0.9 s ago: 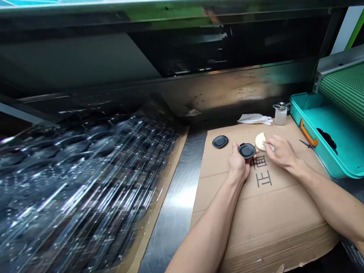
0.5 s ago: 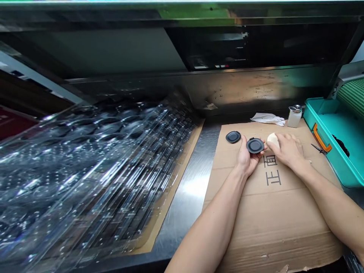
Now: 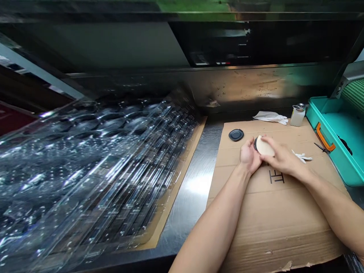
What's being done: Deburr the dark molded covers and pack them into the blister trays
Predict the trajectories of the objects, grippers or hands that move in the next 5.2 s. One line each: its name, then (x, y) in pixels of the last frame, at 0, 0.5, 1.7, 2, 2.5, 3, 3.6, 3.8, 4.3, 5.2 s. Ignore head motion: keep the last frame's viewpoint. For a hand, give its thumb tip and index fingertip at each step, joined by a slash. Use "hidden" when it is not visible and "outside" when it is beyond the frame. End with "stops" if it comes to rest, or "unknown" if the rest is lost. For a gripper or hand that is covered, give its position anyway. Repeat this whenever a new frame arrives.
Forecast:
dark round molded cover: (257, 145) (264, 145) (262, 148) (264, 145) (260, 139) (259, 141) (264, 143) (266, 144) (266, 143) (275, 157)
cream round sponge pad: (264, 146) (270, 138) (267, 142) (270, 140) (284, 135) (278, 142) (281, 157) (281, 157) (281, 157) hidden
left hand: (254, 136)/(263, 135) (258, 137)/(270, 136) (259, 138)/(270, 134) (259, 138)/(270, 136) (251, 133)/(264, 129) (250, 135)/(271, 134) (274, 142)/(260, 126) (280, 147)/(259, 123) (272, 139)/(265, 130) (274, 142)/(278, 163)
right hand: (263, 152)/(264, 137) (267, 144)/(268, 135) (267, 143)/(270, 131) (270, 142)/(273, 130) (283, 138)/(286, 127) (276, 144)/(277, 133) (282, 138)/(289, 149) (285, 140)/(291, 145) (286, 138)/(285, 139) (278, 151)/(277, 156)

